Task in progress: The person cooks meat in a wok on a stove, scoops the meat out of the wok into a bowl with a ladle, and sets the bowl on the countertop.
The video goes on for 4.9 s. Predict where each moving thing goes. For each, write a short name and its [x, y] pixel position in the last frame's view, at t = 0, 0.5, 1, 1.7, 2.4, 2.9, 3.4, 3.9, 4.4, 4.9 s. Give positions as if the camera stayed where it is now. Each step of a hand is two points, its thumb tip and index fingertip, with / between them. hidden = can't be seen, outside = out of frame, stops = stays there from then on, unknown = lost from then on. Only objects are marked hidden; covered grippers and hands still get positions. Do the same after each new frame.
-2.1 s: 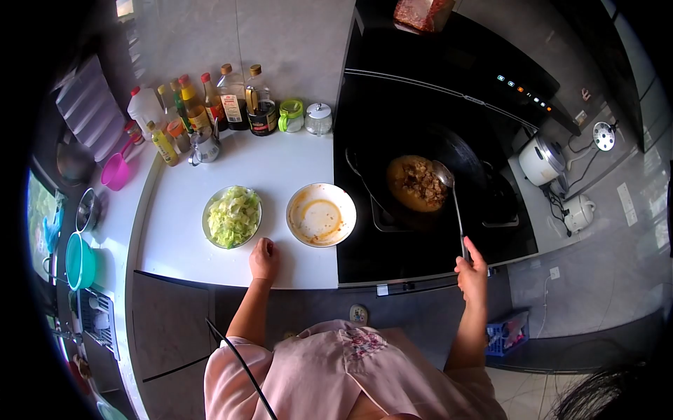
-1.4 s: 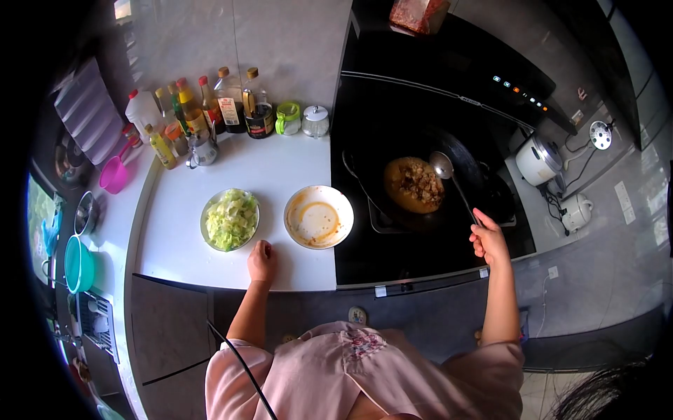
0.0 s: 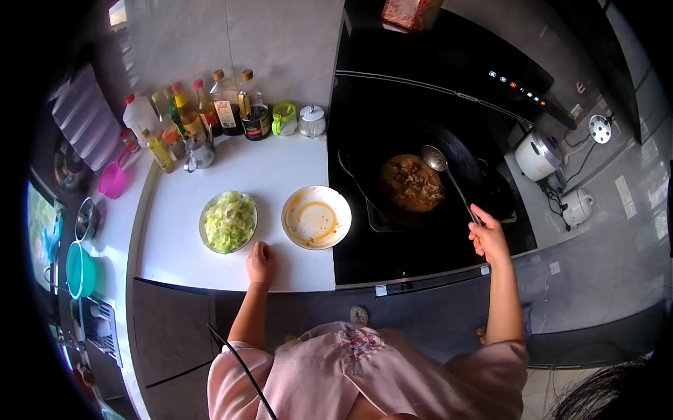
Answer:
long metal ladle: [457, 189] [452, 207] [454, 216] [468, 209] [437, 221] [422, 190] [435, 180] [448, 188] [458, 205] [464, 208]
right hand: [471, 226]/[472, 207] [481, 241]/[474, 223] [493, 265]/[487, 240] [479, 247]/[480, 227] [467, 269]/[463, 247] [457, 239]/[449, 219] [463, 227]/[456, 208] [472, 244]/[470, 225] [469, 259]/[473, 239] [463, 263]/[471, 247]

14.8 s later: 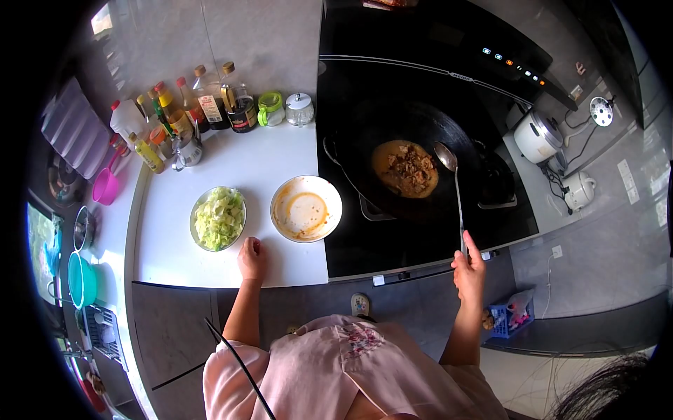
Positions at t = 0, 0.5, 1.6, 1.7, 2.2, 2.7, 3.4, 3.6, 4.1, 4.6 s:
long metal ladle: hidden [459, 194] [457, 195] [457, 195] [463, 188] [469, 182] [463, 184] stops
left hand: [260, 245]/[258, 245] [259, 245]/[257, 245] [260, 245]/[258, 245] [259, 244]/[258, 243] [273, 235]/[276, 234] [283, 232]/[288, 229] [289, 229]/[291, 226] [291, 231]/[293, 222] [290, 234]/[291, 220] [290, 238]/[290, 223]

